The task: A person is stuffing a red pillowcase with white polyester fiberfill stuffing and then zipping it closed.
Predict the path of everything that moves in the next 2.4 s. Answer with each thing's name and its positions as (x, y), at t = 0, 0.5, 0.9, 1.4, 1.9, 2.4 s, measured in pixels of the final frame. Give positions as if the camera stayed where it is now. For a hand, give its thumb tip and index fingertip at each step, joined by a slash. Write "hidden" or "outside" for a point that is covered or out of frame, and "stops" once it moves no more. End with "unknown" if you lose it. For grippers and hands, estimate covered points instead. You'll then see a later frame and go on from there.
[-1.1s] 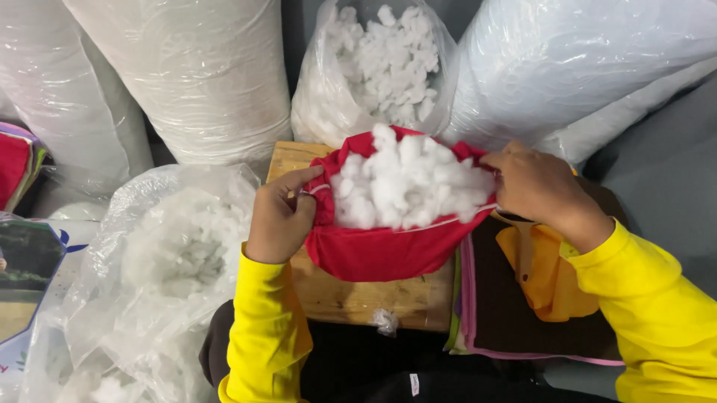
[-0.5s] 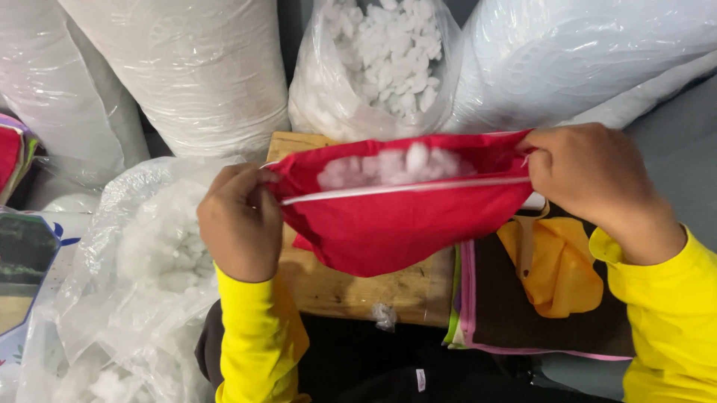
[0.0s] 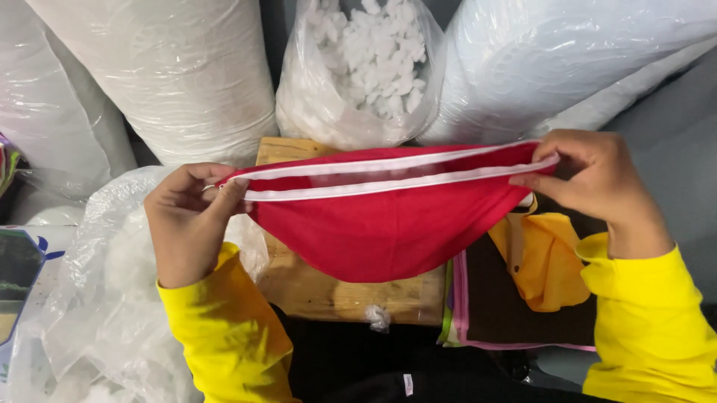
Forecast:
red zippered pillowcase with white stuffing: (387, 210) (370, 200) (372, 203) (377, 208) (381, 212) (363, 220)
left hand: (240, 183)/(234, 176) (226, 158)/(214, 142) (307, 174)/(303, 160) (312, 202)/(307, 188) (308, 207)/(304, 205) (280, 240)/(240, 163)
right hand: (515, 183)/(536, 171) (513, 140)/(513, 142) (356, 187)/(357, 169) (313, 190)/(305, 194) (419, 202)/(410, 206) (496, 232)/(530, 197)

